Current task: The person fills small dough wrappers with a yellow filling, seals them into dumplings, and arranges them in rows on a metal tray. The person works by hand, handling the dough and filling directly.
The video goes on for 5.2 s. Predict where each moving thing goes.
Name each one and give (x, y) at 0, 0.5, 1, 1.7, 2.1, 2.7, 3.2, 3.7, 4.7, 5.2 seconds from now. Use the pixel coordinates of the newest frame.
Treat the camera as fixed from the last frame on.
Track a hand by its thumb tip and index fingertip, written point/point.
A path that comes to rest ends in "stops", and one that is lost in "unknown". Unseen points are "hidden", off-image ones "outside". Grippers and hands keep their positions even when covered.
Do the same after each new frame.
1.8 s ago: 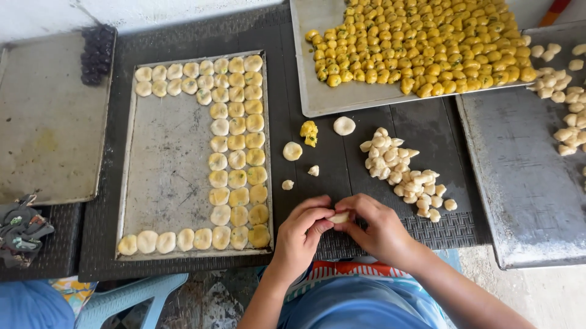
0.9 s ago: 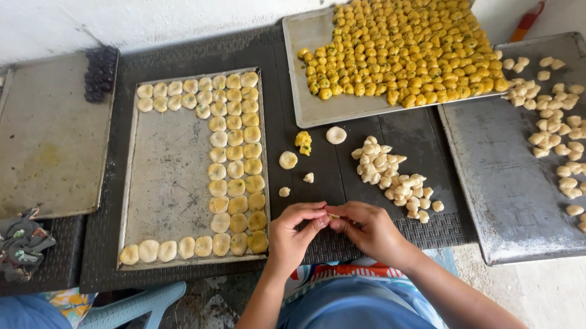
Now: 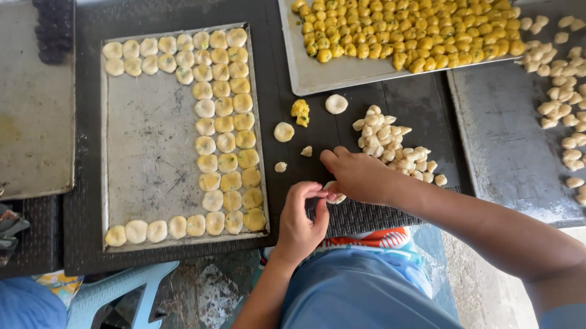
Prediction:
round filled dumpling: (335, 195) (334, 197) (319, 122) stops
small dough piece: (307, 152) (308, 150) (317, 159) (330, 173) (327, 171) (330, 170) (335, 173) (341, 174) (330, 162) (329, 173)
pinch of yellow filling: hidden hidden hidden hidden hidden (340, 138) (336, 172) (340, 177) hidden hidden
left hand: (320, 199)/(318, 183) (305, 158)/(310, 143) (325, 168)/(323, 146) (337, 197)/(326, 165) (335, 197)/(326, 167) (330, 181)/(328, 167) (330, 185)/(328, 175) (335, 174)/(332, 165) (328, 169)/(329, 166) (292, 173)/(289, 154)
right hand: (329, 196)/(332, 170) (337, 197)/(330, 190) (327, 165)/(324, 154) (334, 189)/(328, 164) (305, 115)/(301, 103) (338, 150)/(334, 130) (338, 175)/(333, 161) (340, 180)/(334, 163) (338, 167)/(327, 154) (324, 178)/(326, 149)

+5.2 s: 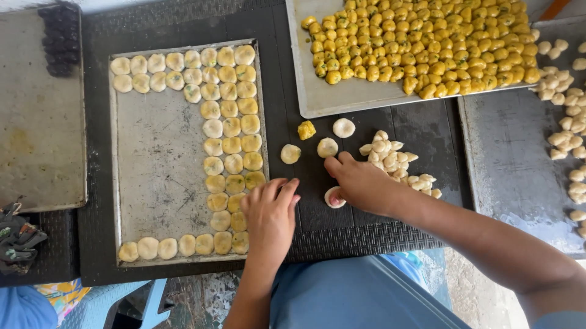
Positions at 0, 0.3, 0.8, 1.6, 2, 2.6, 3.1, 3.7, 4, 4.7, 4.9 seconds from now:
small dough piece: (335, 197) (336, 195) (308, 160) stops
small dough piece: (290, 190) (291, 190) (299, 189) (328, 197) (328, 197) (328, 199) (325, 199) (335, 193) (327, 196) (329, 203) (329, 205)
left hand: (299, 198)/(297, 180) (293, 197)/(291, 190) (300, 196)/(298, 186) (340, 225)/(329, 192) (334, 227)/(332, 208) (323, 197)/(322, 194) (328, 205)/(326, 192) (339, 204)/(331, 190) (331, 205)/(324, 194) (330, 207)/(324, 186) (330, 213)/(314, 186)
right hand: (330, 202)/(333, 173) (334, 202)/(333, 183) (305, 185)/(305, 177) (336, 164)/(323, 146) (311, 129)/(299, 121) (331, 186)/(330, 181) (327, 201)/(329, 188) (337, 197)/(334, 187) (332, 210)/(324, 196) (329, 201)/(327, 184) (326, 206)/(322, 179)

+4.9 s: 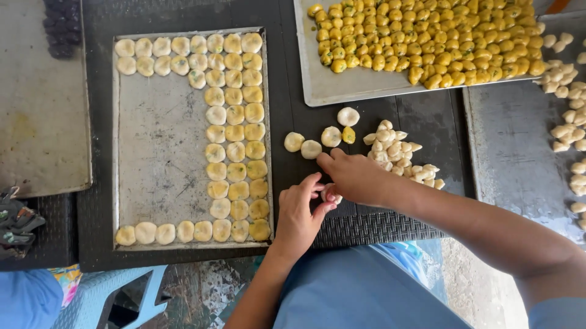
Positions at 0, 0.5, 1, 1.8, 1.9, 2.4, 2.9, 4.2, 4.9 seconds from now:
small dough piece: (333, 196) (334, 196) (334, 189) (302, 127) stops
small dough piece: hidden hidden hidden hidden hidden hidden (336, 190) (334, 192) (354, 181)
lump of yellow filling: (349, 135) (352, 132) (356, 128) (401, 111) (401, 111) (401, 111) (401, 111) hidden hidden
left hand: (335, 203)/(320, 175) (332, 196)/(326, 184) (332, 192)/(336, 186) (337, 189)/(340, 182) (331, 189)/(333, 182) (336, 211)/(329, 182) (347, 225)/(340, 190) (337, 196)/(336, 180) (362, 193)/(354, 179)
right hand: (330, 196)/(326, 169) (337, 148)/(339, 140) (356, 128)/(358, 118) (402, 126)/(406, 119) (401, 134)/(406, 122) (334, 201)/(331, 187) (373, 140)/(372, 120) (335, 191)/(334, 181) (356, 183)/(354, 176)

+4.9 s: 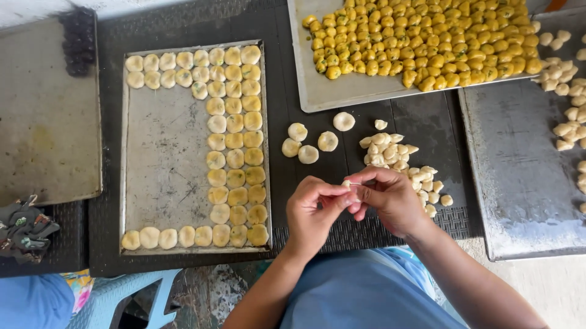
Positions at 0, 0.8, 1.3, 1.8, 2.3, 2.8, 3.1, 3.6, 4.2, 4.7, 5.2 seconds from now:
round filled dumpling: (328, 141) (328, 141) (328, 141) (328, 141) (328, 141) (328, 141) (324, 147) (268, 165) (197, 221) hidden hidden
round white dumpling: (343, 122) (343, 122) (343, 122) (343, 122) (337, 126) (340, 130) (336, 140) (280, 156) (208, 192) (152, 219) (163, 218)
small dough piece: (297, 132) (297, 132) (297, 132) (297, 132) (297, 132) (297, 132) (300, 131) (210, 178) (181, 218) stops
small dough piece: (347, 186) (332, 194) (336, 202) (341, 204) (343, 198) (321, 175) (274, 177) (188, 180) (165, 216) (131, 219) (146, 220)
left hand: (353, 197)/(345, 183) (334, 196)/(330, 179) (321, 203)/(318, 191) (331, 200)/(328, 188) (351, 205)/(345, 198) (320, 168)/(319, 161) (304, 128)/(290, 122) (219, 185)/(214, 165) (187, 219)/(183, 209) (135, 222)/(125, 197) (151, 223)/(144, 210)
right hand: (350, 188)/(348, 180) (344, 199)/(334, 185) (329, 206)/(334, 178) (340, 153)/(344, 144) (334, 132)/(343, 116) (330, 135)/(329, 123) (324, 151)/(330, 139) (265, 172)/(259, 155) (195, 226)/(187, 211) (153, 220)/(144, 211) (165, 219)/(164, 209)

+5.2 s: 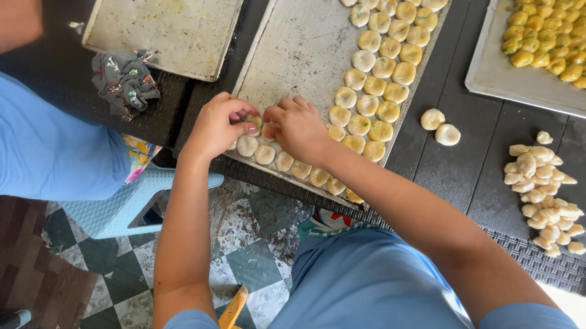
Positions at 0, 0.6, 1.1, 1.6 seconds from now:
round yellowish dumpling: (432, 119) (432, 119) (329, 117) (229, 114)
left hand: (256, 130)/(255, 115) (332, 83)/(337, 82) (429, 123)/(436, 120) (231, 115)/(235, 104)
right hand: (268, 133)/(272, 123) (294, 140)/(301, 144) (493, 209)/(499, 197) (482, 197)/(489, 190)

